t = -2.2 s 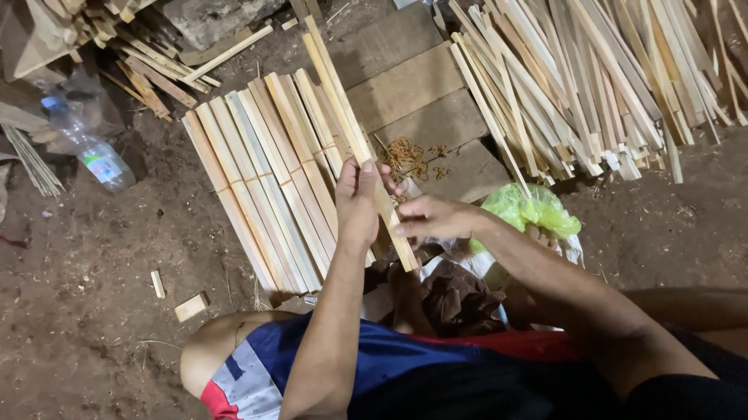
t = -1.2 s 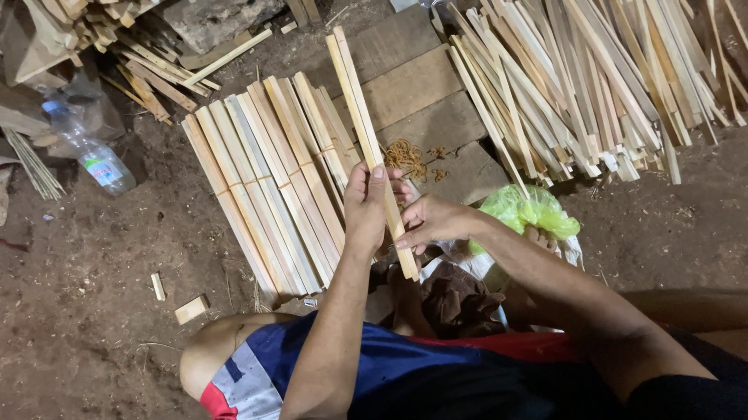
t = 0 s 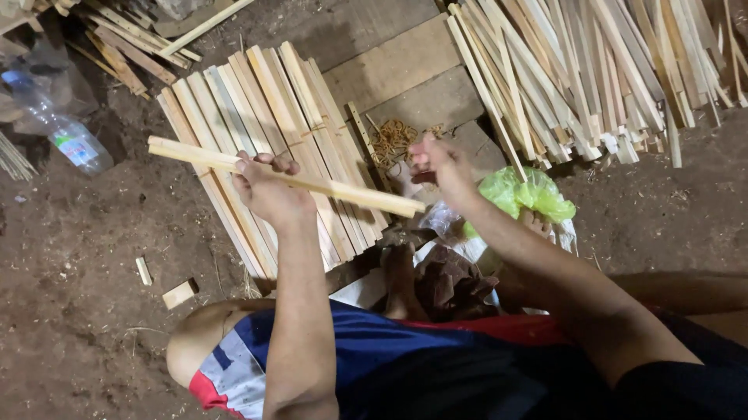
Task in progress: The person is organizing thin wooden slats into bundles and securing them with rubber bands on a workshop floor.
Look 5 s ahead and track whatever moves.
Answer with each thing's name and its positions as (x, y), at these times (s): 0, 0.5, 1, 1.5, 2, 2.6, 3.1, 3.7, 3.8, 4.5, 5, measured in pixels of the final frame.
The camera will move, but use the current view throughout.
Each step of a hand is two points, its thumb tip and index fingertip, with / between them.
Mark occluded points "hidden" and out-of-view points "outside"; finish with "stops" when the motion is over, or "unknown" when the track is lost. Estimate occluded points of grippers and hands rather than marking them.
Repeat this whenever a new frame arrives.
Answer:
bundle of wooden slats: (286, 177) (369, 189) (377, 183) (378, 182) (385, 187) (406, 198) (361, 177) (429, 198) (412, 193) (461, 120) (370, 120)
rubber band: hidden hidden (422, 142) (420, 141) (410, 152) (456, 114) (394, 186) (472, 125) (430, 141) (471, 100) (358, 99)
left hand: (303, 138)/(318, 132) (357, 148)/(371, 143) (372, 146)/(384, 143) (390, 152)/(384, 146) (401, 160)/(394, 160) (431, 191)/(430, 191) (361, 146)/(366, 126) (451, 194)/(440, 187) (436, 181)/(433, 166) (437, 187)/(441, 201) (379, 174)/(376, 178)
right hand: (403, 194)/(419, 199) (417, 160)/(427, 165) (418, 140)/(417, 144) (424, 133)/(424, 133) (408, 133)/(414, 154) (463, 98)/(461, 108) (416, 190)/(410, 192) (508, 87)/(489, 98) (455, 142)/(445, 147) (466, 65)/(465, 76) (368, 148)/(376, 139)

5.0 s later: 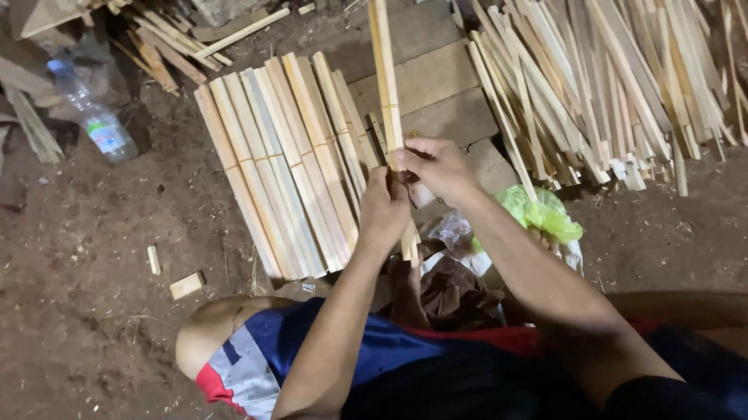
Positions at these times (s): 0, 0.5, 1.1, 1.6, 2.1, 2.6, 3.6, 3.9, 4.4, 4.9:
bundle of wooden slats: (393, 128) (340, 146) (340, 152) stops
rubber band: (389, 106) (328, 125) (328, 126) hidden hidden hidden hidden hidden hidden hidden
pale wooden slat: (501, 120) (501, 120) (501, 120) (501, 120) (562, 91) (480, 114) (466, 126) stops
pale wooden slat: hidden hidden hidden hidden hidden (524, 89) (461, 134) (467, 138) stops
tan wooden slat: hidden hidden hidden hidden hidden hidden hidden hidden (627, 73) (523, 75)
left hand: (403, 180)/(400, 183) (335, 181)/(323, 173) (339, 185)/(327, 177) (450, 180)/(442, 163) (495, 186)/(485, 179) (482, 193)/(470, 188) (484, 189)/(476, 183) (500, 179)/(482, 163) (553, 153)/(535, 128) (522, 132)/(506, 125)
right hand: (394, 153)/(402, 146) (339, 162)/(343, 156) (340, 161)/(336, 153) (487, 140)/(481, 135) (528, 156)/(532, 160) (485, 181)/(481, 180) (493, 173)/(495, 169) (579, 116)/(575, 114) (608, 121)/(625, 123) (520, 154)/(526, 155)

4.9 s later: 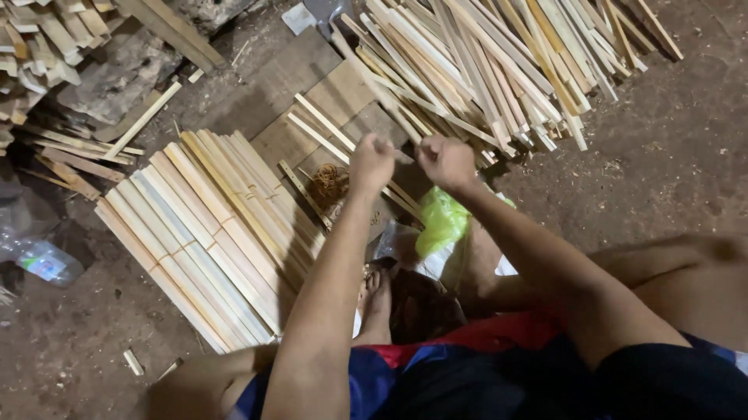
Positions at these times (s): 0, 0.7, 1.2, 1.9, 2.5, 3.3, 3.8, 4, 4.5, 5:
tan wooden slat: (376, 87) (377, 122) (377, 122) (377, 122) (377, 122) (377, 122) (377, 122) (377, 122) hidden hidden
tan wooden slat: hidden (496, 23) (501, 33) (362, 101) (373, 153) stops
pinkish wooden slat: hidden hidden hidden hidden hidden (489, 31) (421, 55) (376, 114) (375, 121) (387, 126)
left hand: (396, 144)/(385, 137) (402, 123)/(399, 121) (411, 121)/(408, 120) (357, 129)/(354, 130) (416, 117)/(407, 110) (496, 95)/(484, 91) (429, 100)/(422, 95) (390, 128)/(367, 122) (425, 134)/(399, 116) (473, 101)/(463, 90)
right hand: (419, 154)/(426, 153) (525, 77)/(532, 60) (537, 78)/(550, 78) (409, 165)/(419, 163) (462, 113)/(466, 105) (497, 124)/(508, 114) (443, 149)/(456, 145) (415, 190)/(424, 174) (458, 123)/(465, 111) (480, 92)/(494, 80)

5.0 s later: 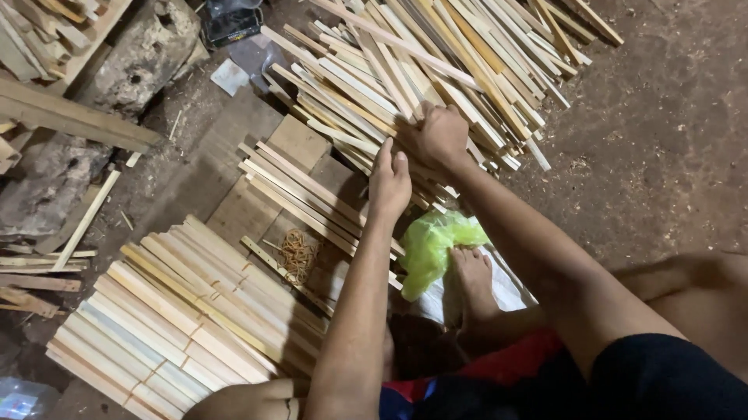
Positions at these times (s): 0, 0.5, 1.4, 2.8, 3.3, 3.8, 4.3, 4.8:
pinkish wooden slat: (383, 68) (369, 82) (292, 184) (299, 176) (299, 176) (299, 176) hidden hidden
handful of pale slats: hidden hidden hidden (403, 73) (403, 92) (346, 130) (309, 183) (300, 190)
left hand: (403, 154)/(392, 140) (388, 163)/(379, 158) (346, 205)/(331, 195) (346, 210)/(333, 207) (352, 194)/(333, 194) (325, 183)/(300, 187) (352, 207)/(318, 196) (355, 197)/(326, 186)
right hand: (413, 132)/(424, 116) (399, 138)/(416, 107) (360, 244)/(365, 235) (401, 162)/(409, 155) (408, 171)/(419, 159) (392, 197)/(405, 179) (368, 238)/(370, 218) (429, 160)/(443, 140)

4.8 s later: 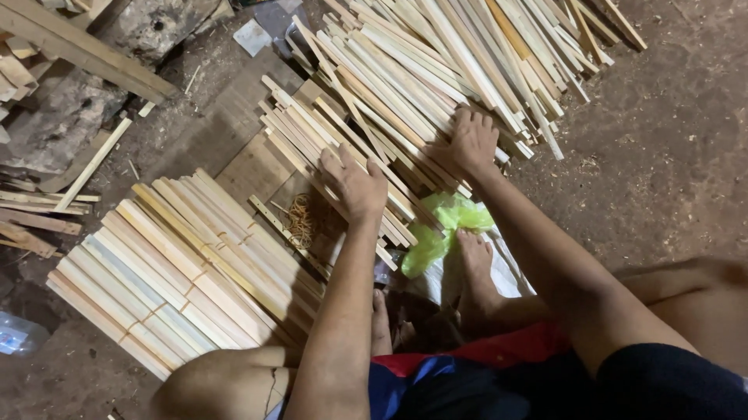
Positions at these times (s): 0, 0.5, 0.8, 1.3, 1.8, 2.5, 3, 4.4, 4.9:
handful of pale slats: (397, 93) (397, 93) (387, 87) (386, 96) (326, 156) (339, 164) (340, 160) hidden hidden
handful of pale slats: hidden hidden hidden hidden (377, 100) (377, 100) (366, 97) (326, 141) (311, 152)
left hand: (374, 162)/(346, 148) (370, 163)/(346, 150) (368, 164)/(345, 153) (353, 157)/(334, 152) (338, 164)/(309, 165) (352, 162)/(310, 162) (350, 166)/(316, 158) (357, 152)/(311, 149) (372, 166)/(327, 145)
right hand: (446, 138)/(462, 118) (444, 131)/(454, 126) (446, 126)/(452, 131) (426, 158)/(441, 149) (366, 224)/(382, 208) (407, 167)/(438, 129) (408, 166)/(427, 144) (394, 216)/(397, 189) (402, 197)/(388, 176)

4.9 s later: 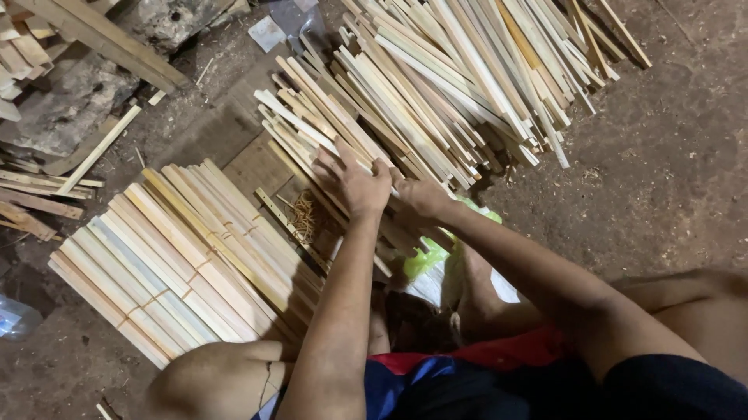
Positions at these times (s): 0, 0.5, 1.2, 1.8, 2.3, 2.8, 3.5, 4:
handful of tan slats: (341, 120) (351, 117) (358, 124) (360, 130) (354, 130) (361, 131) stops
left hand: (381, 162)/(338, 139) (368, 173)/(328, 149) (370, 166)/(326, 148) (368, 169)/(329, 150) (367, 168)/(331, 151) (366, 165)/(331, 148) (366, 167)/(332, 153) (359, 163)/(326, 152)
right hand: (408, 194)/(396, 173) (388, 189)/(396, 177) (402, 177)/(402, 173) (409, 177)/(412, 178) (408, 171)/(399, 165) (418, 185)/(442, 154) (415, 177)/(442, 153) (428, 170)/(445, 161)

